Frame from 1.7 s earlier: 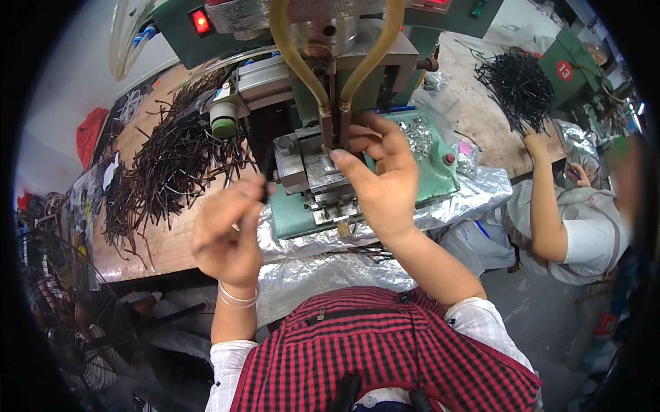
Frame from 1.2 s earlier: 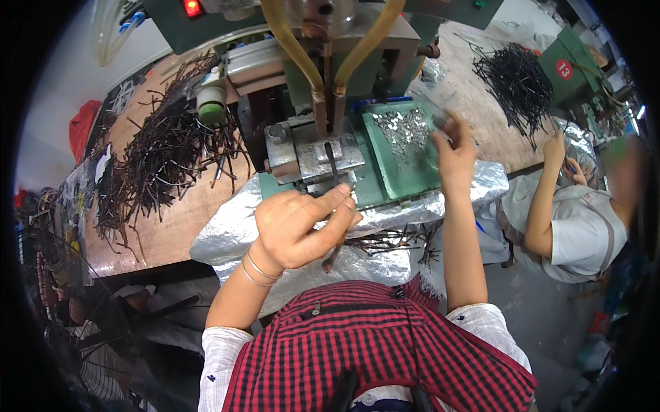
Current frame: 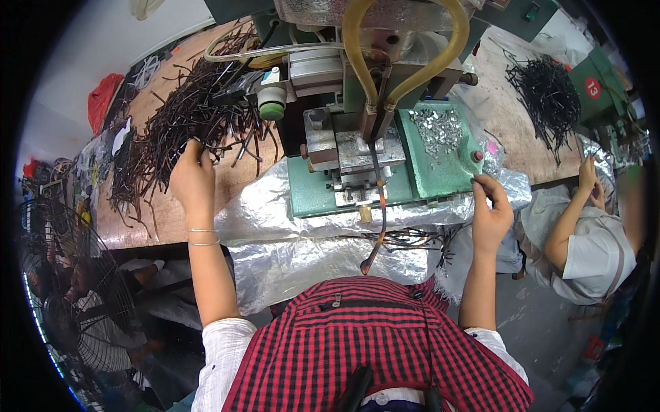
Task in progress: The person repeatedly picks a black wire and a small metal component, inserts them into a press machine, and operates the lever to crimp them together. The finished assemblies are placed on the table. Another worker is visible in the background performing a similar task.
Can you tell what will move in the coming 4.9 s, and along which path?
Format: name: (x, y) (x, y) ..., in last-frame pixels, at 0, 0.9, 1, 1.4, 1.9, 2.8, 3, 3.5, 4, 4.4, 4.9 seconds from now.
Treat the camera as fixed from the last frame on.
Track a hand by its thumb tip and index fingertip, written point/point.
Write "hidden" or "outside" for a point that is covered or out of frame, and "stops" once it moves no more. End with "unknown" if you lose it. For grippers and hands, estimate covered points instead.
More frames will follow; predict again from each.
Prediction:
dark plastic eyeglass arm: hidden (371, 209) (380, 204) (384, 205) (381, 206) (381, 206) (381, 206) hidden hidden hidden hidden
dark plastic eyeglass arm: hidden hidden hidden hidden hidden hidden (236, 138) (381, 204) stops
left hand: (207, 150)/(205, 146) (366, 207)/(366, 201) (376, 200)/(374, 197) (380, 192)/(378, 191) (257, 204)/(254, 191) (240, 132)/(240, 123) (238, 139)/(239, 135) (383, 204)/(384, 199) (385, 201)/(381, 198) (331, 223)/(343, 216) (240, 136)/(242, 129)
right hand: (471, 185)/(472, 176) (397, 156)/(406, 114) (421, 152)/(420, 127) (449, 158)/(450, 148) (451, 167)/(453, 165) (400, 136)/(402, 118) (379, 134)/(398, 103) (420, 157)/(408, 124) (448, 162)/(451, 153) (442, 161)/(444, 157) (459, 168)/(461, 163)

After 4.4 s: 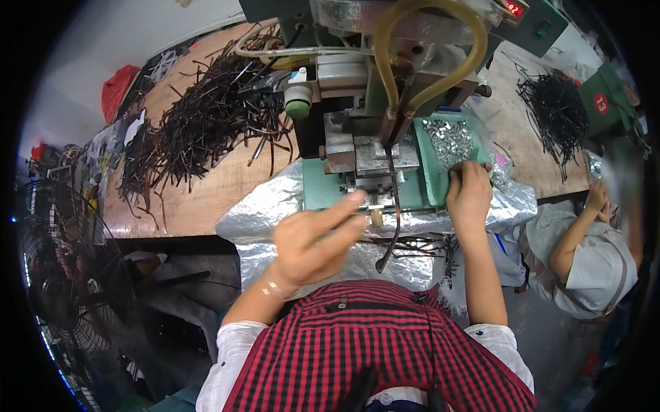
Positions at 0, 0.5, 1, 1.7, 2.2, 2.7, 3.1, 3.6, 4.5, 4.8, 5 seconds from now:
dark plastic eyeglass arm: hidden hidden (266, 137) (239, 96) (390, 204) (383, 210) (388, 215) (388, 215) hidden hidden hidden
left hand: (347, 223)/(360, 216) (259, 133)/(261, 127) (258, 125)/(263, 119) (276, 89)/(276, 86) (407, 208)/(400, 197) (402, 212)/(400, 198) (221, 125)/(221, 118) (256, 129)/(254, 125) (401, 214)/(395, 206) (402, 204)/(401, 194) (400, 205)/(399, 195)
right hand: (455, 172)/(457, 169) (470, 180)/(473, 175) (404, 142)/(417, 122) (386, 138)/(415, 95) (444, 179)/(445, 162) (452, 173)/(457, 169) (461, 162)/(462, 155) (473, 186)/(475, 178) (414, 156)/(422, 110) (465, 160)/(470, 145) (443, 175)/(446, 168)

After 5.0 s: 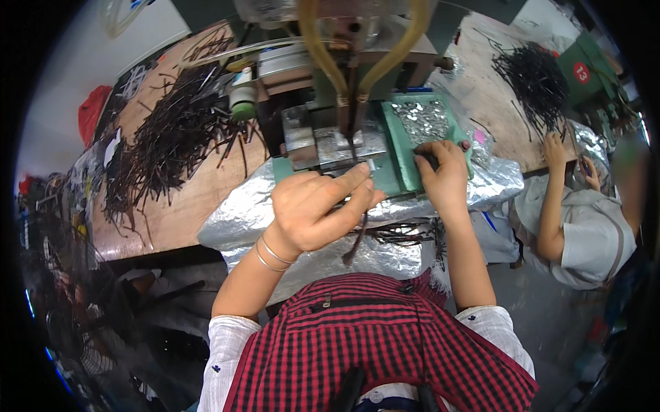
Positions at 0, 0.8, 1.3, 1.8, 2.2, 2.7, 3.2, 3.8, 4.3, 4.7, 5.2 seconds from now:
dark plastic eyeglass arm: hidden hidden (231, 149) (282, 167) (364, 199) (371, 195) (366, 195) (366, 195) hidden hidden hidden
dark plastic eyeglass arm: hidden hidden hidden hidden hidden hidden hidden hidden (212, 121) (371, 196) (364, 201)
left hand: (374, 196)/(370, 185) (241, 153)/(233, 153) (228, 138)/(232, 140) (348, 202)/(343, 195) (366, 187)/(371, 180) (358, 206)/(369, 191) (236, 119)/(239, 116) (240, 133)/(240, 133) (216, 111)/(219, 95) (372, 199)/(368, 189) (368, 198)/(366, 188)
right hand: (421, 159)/(424, 151) (451, 163)/(452, 155) (366, 130)/(383, 103) (375, 165)/(386, 106) (452, 139)/(452, 123) (436, 155)/(439, 151) (439, 150)/(437, 141) (382, 126)/(384, 112) (354, 149)/(373, 94) (420, 164)/(416, 148) (429, 156)/(433, 148)

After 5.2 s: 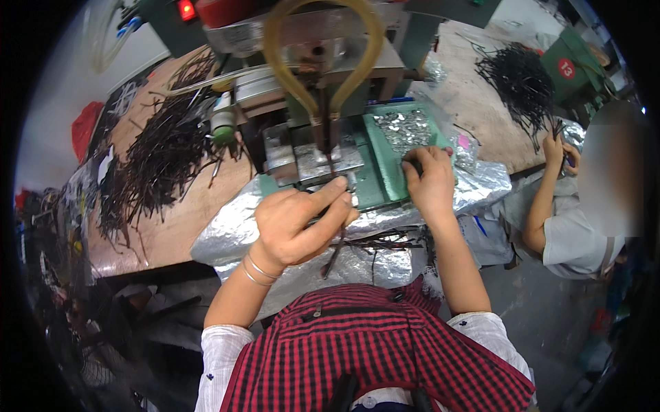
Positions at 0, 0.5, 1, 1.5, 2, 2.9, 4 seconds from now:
dark plastic eyeglass arm: hidden hidden (213, 187) (201, 185) (350, 209) stops
left hand: (350, 210)/(347, 201) (198, 162)/(196, 159) (205, 199)/(203, 195) (229, 174)/(227, 165) (345, 195)/(347, 188) (202, 186)/(199, 175) (214, 168)/(219, 167)
right hand: (412, 165)/(416, 158) (421, 156)/(419, 148) (424, 181)/(422, 173) (338, 147)/(357, 108) (409, 160)/(400, 144) (418, 160)/(421, 157) (394, 150)/(392, 138)

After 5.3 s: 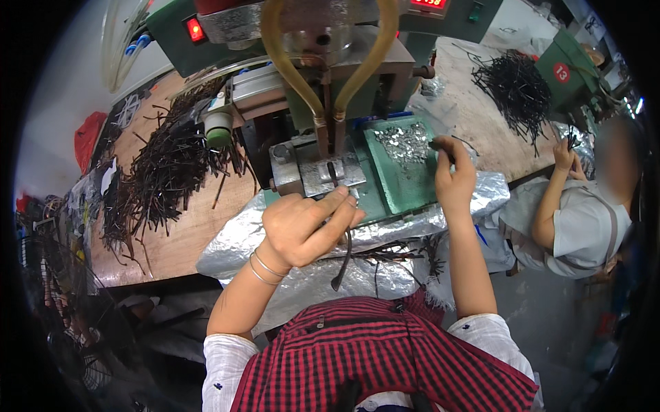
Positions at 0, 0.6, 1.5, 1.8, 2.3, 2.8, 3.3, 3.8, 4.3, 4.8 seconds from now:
dark plastic eyeglass arm: hidden hidden (221, 178) (206, 194) (349, 222) (350, 224) (357, 225) (357, 225) hidden hidden
dark plastic eyeglass arm: hidden hidden hidden hidden hidden hidden hidden (231, 189) (181, 178) (188, 163)
left hand: (354, 210)/(352, 204) (267, 224)/(267, 208) (226, 175)/(226, 178) (221, 184)/(225, 179) (352, 215)/(347, 212) (345, 232)/(350, 213) (245, 147)/(237, 148) (224, 192)/(224, 192) (194, 175)/(197, 168) (209, 150)/(206, 139)
right hand: (440, 153)/(438, 140) (424, 174)/(425, 171) (368, 162)/(369, 149) (345, 160)/(362, 128) (402, 146)/(408, 111) (423, 182)/(428, 177) (428, 172)/(426, 166) (407, 179)/(409, 171) (381, 145)/(378, 135) (329, 169)/(354, 137)

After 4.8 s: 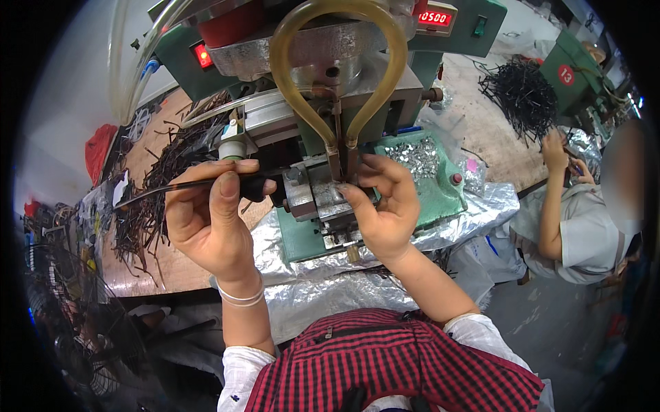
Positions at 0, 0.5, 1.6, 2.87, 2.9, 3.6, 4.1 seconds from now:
dark plastic eyeglass arm: (201, 182) (359, 234) (382, 232) hidden hidden hidden hidden
dark plastic eyeglass arm: hidden hidden hidden (206, 167) (203, 172) (364, 242) (380, 237)
left hand: (223, 176)/(220, 165) (359, 235)/(360, 229) (223, 184)/(221, 176) (218, 167)/(221, 155) (218, 170)/(221, 158) (357, 232)/(364, 226) (203, 201)/(200, 194)
right hand: (340, 188)/(364, 156) (420, 187)/(417, 175) (430, 181)/(430, 173) (346, 186)/(362, 145) (347, 189)/(363, 143) (427, 195)/(429, 187) (437, 179)/(435, 167)

